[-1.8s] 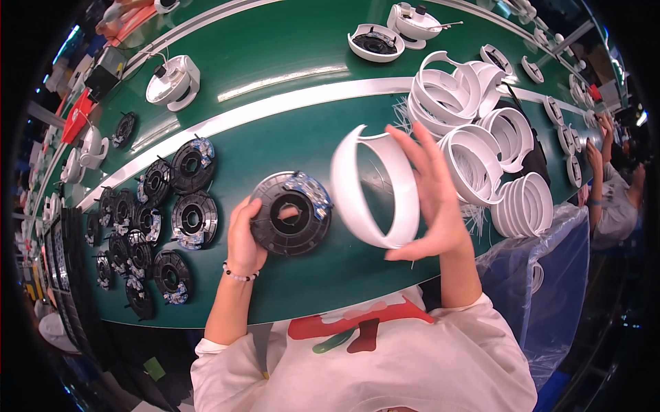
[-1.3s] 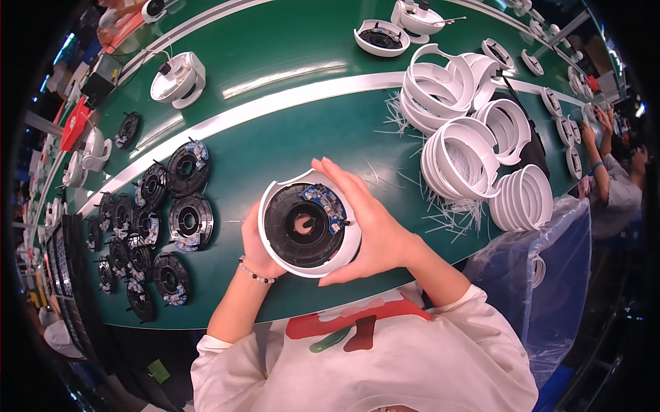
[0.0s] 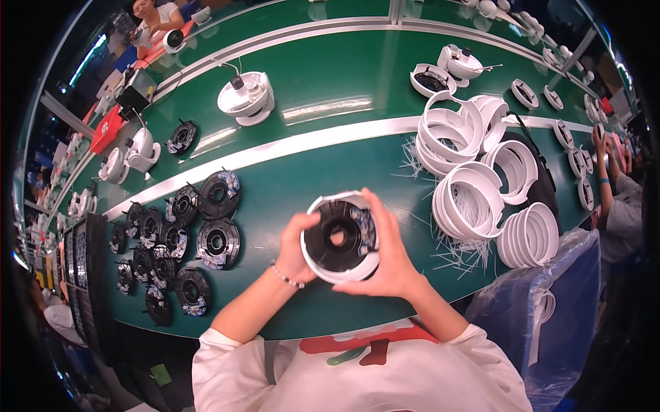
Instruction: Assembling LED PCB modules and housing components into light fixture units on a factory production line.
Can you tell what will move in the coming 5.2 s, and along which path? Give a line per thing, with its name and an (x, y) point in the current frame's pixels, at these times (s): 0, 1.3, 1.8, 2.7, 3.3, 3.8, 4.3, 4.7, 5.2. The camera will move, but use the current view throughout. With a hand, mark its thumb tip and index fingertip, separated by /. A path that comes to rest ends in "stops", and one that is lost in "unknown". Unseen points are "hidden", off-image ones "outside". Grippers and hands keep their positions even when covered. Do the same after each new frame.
black LED PCB disc: (338, 236) (439, 92) stops
white housing ring: (340, 238) (440, 92) stops
black LED PCB disc: (183, 137) (207, 127) (225, 152) (325, 241) (314, 255) (316, 273) (298, 113) (341, 104) (341, 104)
white housing ring: (474, 199) (336, 261) (347, 263) (335, 238) (317, 255) (319, 271) (301, 114) (341, 105) (341, 105)
white housing ring: hidden (470, 196) (470, 196) (470, 196) (470, 196) (470, 196) (470, 196) (468, 197) (401, 230)
left hand: (315, 207)/(348, 194) (203, 127)/(193, 123) (216, 167)/(210, 150) (298, 269)/(319, 216) (290, 220)/(326, 214) (287, 235)/(328, 221) (274, 108)/(293, 103) (273, 100)/(267, 98) (215, 187)/(212, 170)
right hand: (342, 280)/(376, 195) (374, 288)/(368, 279) (364, 302)/(362, 294) (331, 276)/(372, 183) (333, 293)/(328, 207) (328, 298)/(335, 211) (448, 237)/(469, 215) (462, 232)/(466, 224) (406, 279)/(406, 278)

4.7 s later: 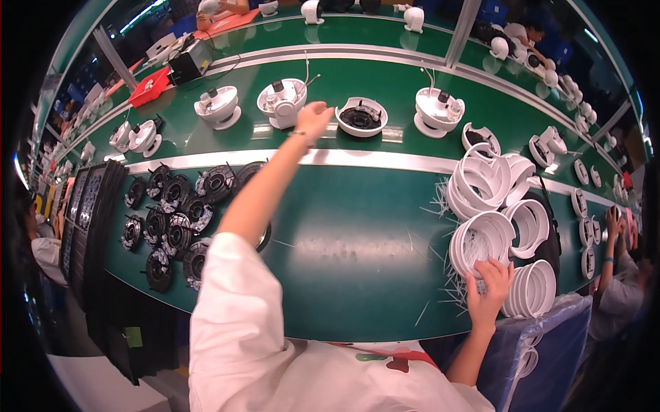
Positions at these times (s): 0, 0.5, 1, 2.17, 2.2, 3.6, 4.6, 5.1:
black LED PCB disc: (250, 179) (267, 182) (320, 225) (331, 244) (332, 244) (360, 240) (299, 151) (395, 125)
white housing ring: (485, 243) (426, 256) (373, 264) (336, 242) (336, 242) (357, 243) (299, 149) (395, 125)
left hand: (329, 111)/(323, 107) (255, 173)/(257, 157) (302, 202)/(302, 194) (295, 214)/(338, 215) (296, 211)/(340, 217) (297, 220)/(348, 209) (262, 136)/(284, 134) (260, 111)/(249, 108)
right hand: (472, 273)/(478, 266) (419, 301)/(420, 299) (385, 303)/(382, 299) (323, 281)/(374, 211) (323, 281)/(374, 211) (327, 282)/(390, 213) (420, 270)/(447, 245) (467, 268)/(472, 267)

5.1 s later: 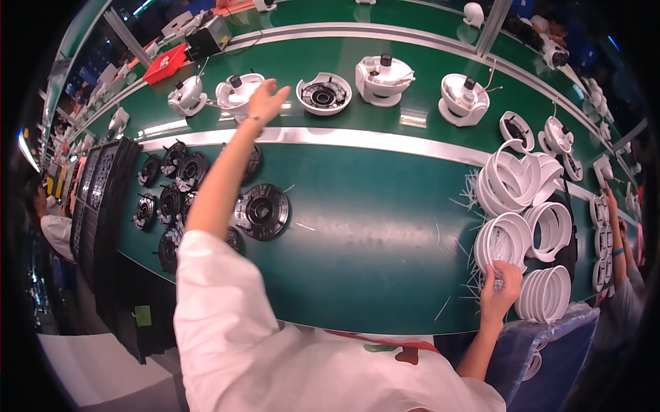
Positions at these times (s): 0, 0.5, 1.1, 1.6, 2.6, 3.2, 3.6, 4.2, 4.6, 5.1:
black LED PCB disc: (262, 211) (262, 214) (324, 205) (337, 192) (375, 244) (377, 247) (381, 247) (385, 251) (379, 254) (320, 194)
white housing ring: (504, 243) (465, 266) (383, 275) (379, 268) (387, 247) (384, 248) (390, 249) (384, 252) (377, 256) (321, 193)
left hand: (285, 89)/(273, 85) (258, 219)/(263, 184) (310, 195)/(302, 181) (330, 209)/(326, 184) (324, 209)/(374, 213) (342, 208)/(381, 214) (347, 205)/(388, 211) (337, 196)/(401, 214) (345, 219)/(395, 222) (280, 169)/(307, 163)
right hand: (490, 267)/(495, 266) (448, 308)/(457, 305) (374, 314)/(392, 254) (357, 302)/(404, 235) (370, 290)/(437, 213) (370, 299)/(430, 205) (383, 301)/(430, 203) (379, 297)/(413, 215) (380, 301)/(408, 216) (390, 284)/(441, 229)

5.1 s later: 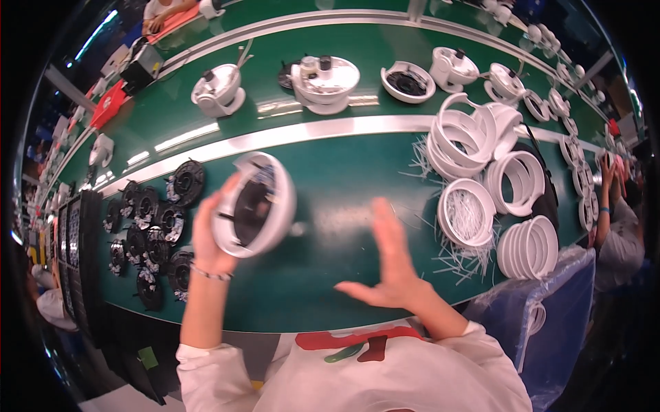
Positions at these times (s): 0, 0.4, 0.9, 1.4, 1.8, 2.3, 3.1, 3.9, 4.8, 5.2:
black LED PCB disc: (253, 206) (165, 137) (197, 120) stops
white housing ring: (254, 204) (166, 136) (197, 119) stops
black LED PCB disc: (287, 75) (287, 75) (287, 75) (313, 72) (274, 174) (272, 202) (320, 239) (294, 250) (203, 125) (220, 109)
white housing ring: (466, 211) (465, 211) (357, 235) (329, 258) (332, 268) (329, 265) (326, 241) (292, 251) (204, 125) (220, 109)
left hand: (206, 193)/(233, 177) (147, 142)/(158, 136) (269, 52)/(278, 40) (310, 65)/(305, 48) (255, 167)/(250, 148) (253, 212)/(244, 188) (275, 213)/(321, 204) (237, 220)/(298, 211) (168, 122)/(180, 117) (178, 110)/(183, 115)
right hand: (344, 282)/(378, 215) (441, 241)/(450, 227) (359, 281)/(362, 271) (345, 296)/(339, 287) (368, 300)/(356, 290) (336, 302)/(336, 234) (316, 283)/(352, 193) (307, 290)/(299, 204) (427, 238)/(448, 219) (438, 231)/(445, 224)

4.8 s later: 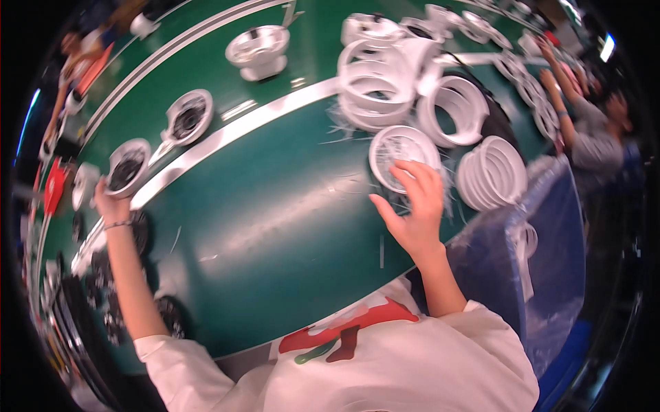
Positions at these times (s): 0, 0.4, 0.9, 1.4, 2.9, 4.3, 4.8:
black LED PCB disc: (127, 169) (133, 149) stops
white housing ring: (128, 168) (134, 148) stops
black LED PCB disc: (138, 233) (138, 233) (142, 230) (189, 208) (253, 242) (185, 114) (185, 114)
white housing ring: (404, 159) (408, 162) (291, 206) (304, 245) (258, 241) (187, 114) (187, 114)
left hand: (107, 175)/(116, 165) (116, 159)/(122, 162) (137, 217)/(130, 202) (185, 216)/(173, 202) (211, 221)/(251, 204) (144, 134)/(138, 145) (93, 233)/(81, 223)
right hand: (376, 200)/(391, 172) (390, 188)/(394, 179) (337, 245)/(326, 241) (316, 276)/(296, 209) (278, 282)/(252, 196) (473, 177)/(489, 167) (444, 139)/(459, 121)

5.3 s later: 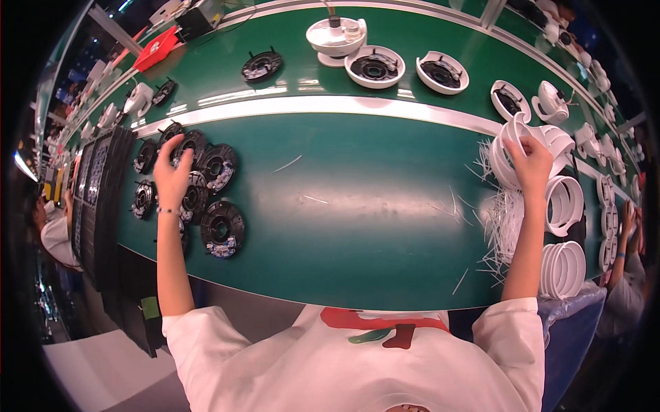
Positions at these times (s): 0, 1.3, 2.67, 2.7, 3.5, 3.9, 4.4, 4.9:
black LED PCB disc: (217, 168) (372, 178) (412, 216) (411, 217) (451, 201) (371, 81) (370, 39) (370, 39)
white housing ring: (519, 146) (447, 207) (420, 218) (419, 217) (456, 203) (377, 79) (375, 35) (375, 35)
black LED PCB disc: (262, 66) (262, 66) (262, 66) (262, 66) (262, 66) (262, 66) (262, 66) (403, 79)
white housing ring: hidden (523, 151) (523, 151) (523, 151) (523, 151) (531, 146) (472, 174) (384, 228)
left hand: (188, 154)/(181, 135) (338, 170)/(331, 150) (333, 167)/(397, 182) (327, 164)/(395, 182) (379, 199)/(400, 159) (299, 74)/(313, 72) (367, 45)/(372, 24) (388, 73)/(383, 63)
right hand: (511, 140)/(517, 140) (403, 252)/(470, 181) (373, 268)/(420, 179) (372, 266)/(421, 178) (366, 249)/(443, 175) (499, 149)/(517, 138) (455, 222)/(460, 215) (381, 271)/(390, 206)

